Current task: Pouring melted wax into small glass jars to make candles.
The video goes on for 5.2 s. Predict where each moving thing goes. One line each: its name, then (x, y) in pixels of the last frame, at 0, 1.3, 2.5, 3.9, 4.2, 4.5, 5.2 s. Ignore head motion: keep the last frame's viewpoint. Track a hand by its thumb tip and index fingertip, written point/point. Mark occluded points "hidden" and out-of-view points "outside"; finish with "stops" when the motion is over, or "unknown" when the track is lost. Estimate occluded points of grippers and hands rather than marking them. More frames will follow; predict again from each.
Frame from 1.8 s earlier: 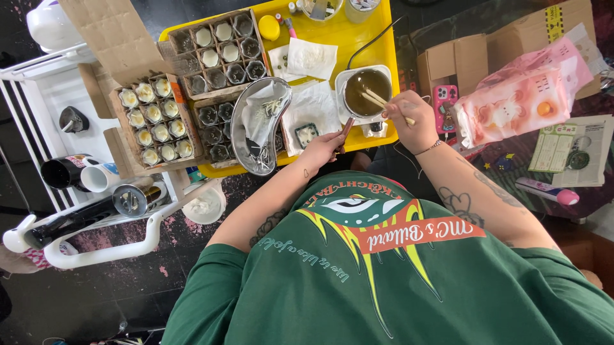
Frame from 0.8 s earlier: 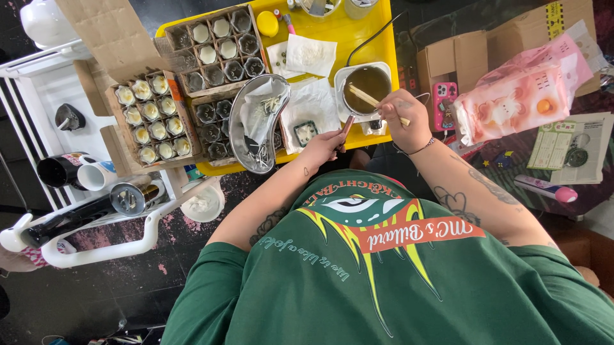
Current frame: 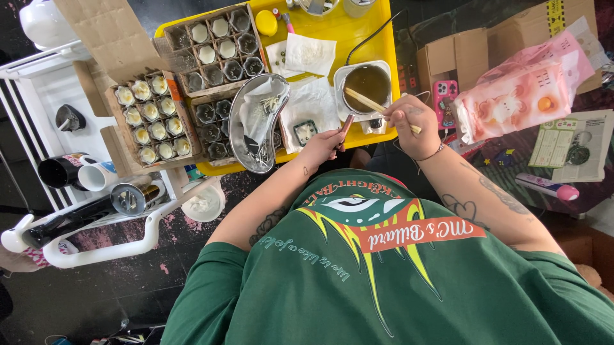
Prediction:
pair of wooden chopsticks: (382, 110) (380, 97) (385, 98) (400, 96) (406, 91) (392, 95) (390, 109)
right hand: (395, 111)/(393, 125) (385, 92)/(382, 102) (385, 99)/(386, 108) (407, 81)/(405, 100) (414, 81)/(408, 94) (396, 92)/(393, 101) (388, 114)/(391, 116)

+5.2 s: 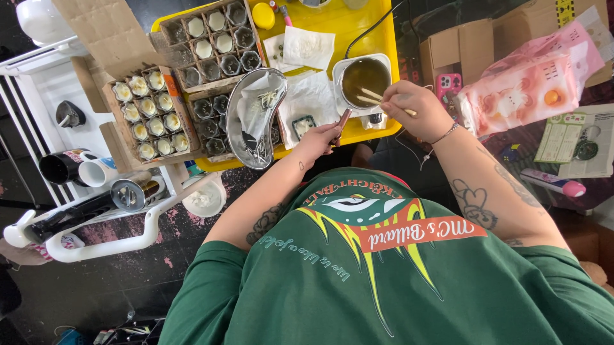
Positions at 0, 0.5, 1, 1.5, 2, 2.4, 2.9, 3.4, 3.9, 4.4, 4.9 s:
pair of wooden chopsticks: (387, 103) (386, 88) (387, 100) (379, 94) (378, 91) (380, 93) (376, 88) (380, 88) (393, 92) (382, 85) (386, 81)
right hand: (384, 108)/(388, 111) (389, 83)/(389, 95) (385, 105)/(385, 109) (378, 90)/(379, 101) (379, 89)/(382, 98) (378, 98)/(379, 101) (372, 88)/(377, 93) (386, 74)/(386, 94) (402, 81)/(402, 98) (383, 80)/(380, 87) (394, 61)/(392, 83)

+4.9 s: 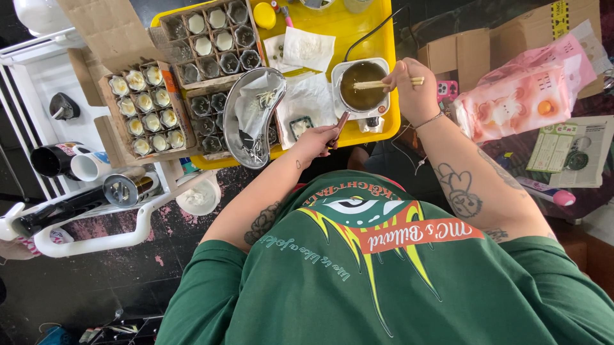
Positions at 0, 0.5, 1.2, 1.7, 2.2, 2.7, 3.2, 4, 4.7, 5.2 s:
pair of wooden chopsticks: (388, 83) (399, 83) (387, 90) (386, 89) (403, 88) (410, 82) (396, 100) (386, 93) (381, 86) (390, 86)
right hand: (397, 64)/(393, 85) (422, 58)/(408, 78) (391, 86)/(389, 93) (389, 78)/(386, 93) (423, 66)/(411, 87) (452, 59)/(435, 78) (400, 91)/(401, 109) (385, 84)/(385, 96) (378, 80)/(381, 86) (388, 81)/(389, 92)

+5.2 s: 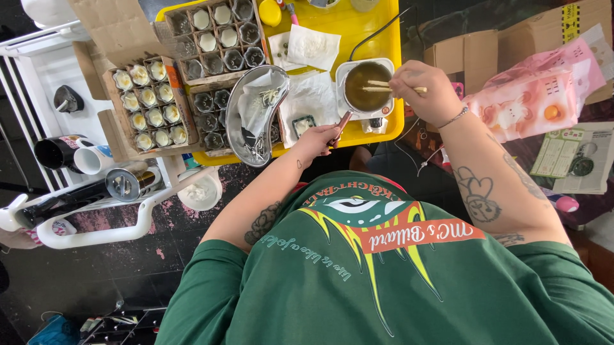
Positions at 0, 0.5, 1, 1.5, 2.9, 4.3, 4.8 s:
pair of wooden chopsticks: (394, 87) (388, 81) (388, 84) (384, 81) (386, 89) (378, 97) (405, 97)
right hand: (393, 82)/(394, 93) (385, 73)/(386, 84) (387, 77)/(388, 86) (382, 73)/(382, 82) (392, 81)/(389, 94) (381, 100)/(381, 105) (403, 90)/(407, 97)

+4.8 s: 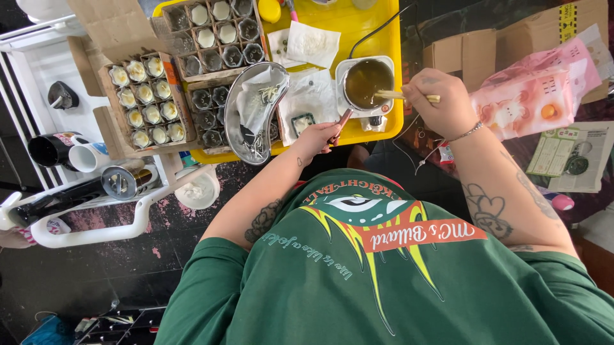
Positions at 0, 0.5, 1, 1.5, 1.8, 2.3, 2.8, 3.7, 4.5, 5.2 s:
pair of wooden chopsticks: (407, 96) (394, 104) (416, 82) (431, 81) (419, 89) (414, 98) (321, 127) (301, 113) (298, 106) (302, 106)
left hand: (338, 127)/(344, 131) (337, 128)/(343, 128) (338, 128)/(344, 128) (353, 130)/(358, 134) (354, 130)/(357, 135) (348, 147)/(337, 129) (283, 148)/(294, 144) (252, 149)/(265, 145) stops
right hand: (406, 88)/(409, 96) (394, 105)/(395, 115) (422, 73)/(419, 86) (469, 74)/(446, 89) (445, 79)/(430, 97) (436, 94)/(422, 107) (314, 144)/(321, 147) (297, 120)/(302, 126) (296, 108)/(301, 121) (295, 104)/(302, 118)

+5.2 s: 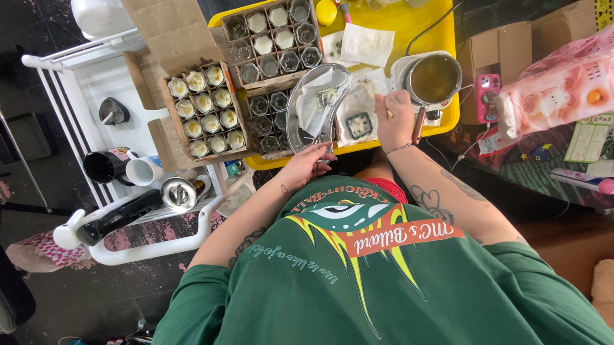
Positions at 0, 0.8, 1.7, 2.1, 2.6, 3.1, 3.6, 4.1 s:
pair of wooden chopsticks: (380, 100) (375, 102) (379, 95) (386, 91) (386, 94) (351, 119) (379, 119) (504, 98)
left hand: (322, 147)/(330, 144) (323, 148)/(331, 145) (324, 150)/(332, 147) (324, 151)/(332, 146) (324, 150)/(332, 146) (325, 152)/(333, 145) (329, 155)/(335, 146) (376, 134)/(384, 132)
right hand: (375, 97)/(378, 112) (370, 104)/(375, 116) (375, 91)/(379, 103) (392, 81)/(388, 99) (394, 85)/(390, 100) (359, 120)/(356, 121) (383, 123)/(379, 130) (537, 100)/(539, 85)

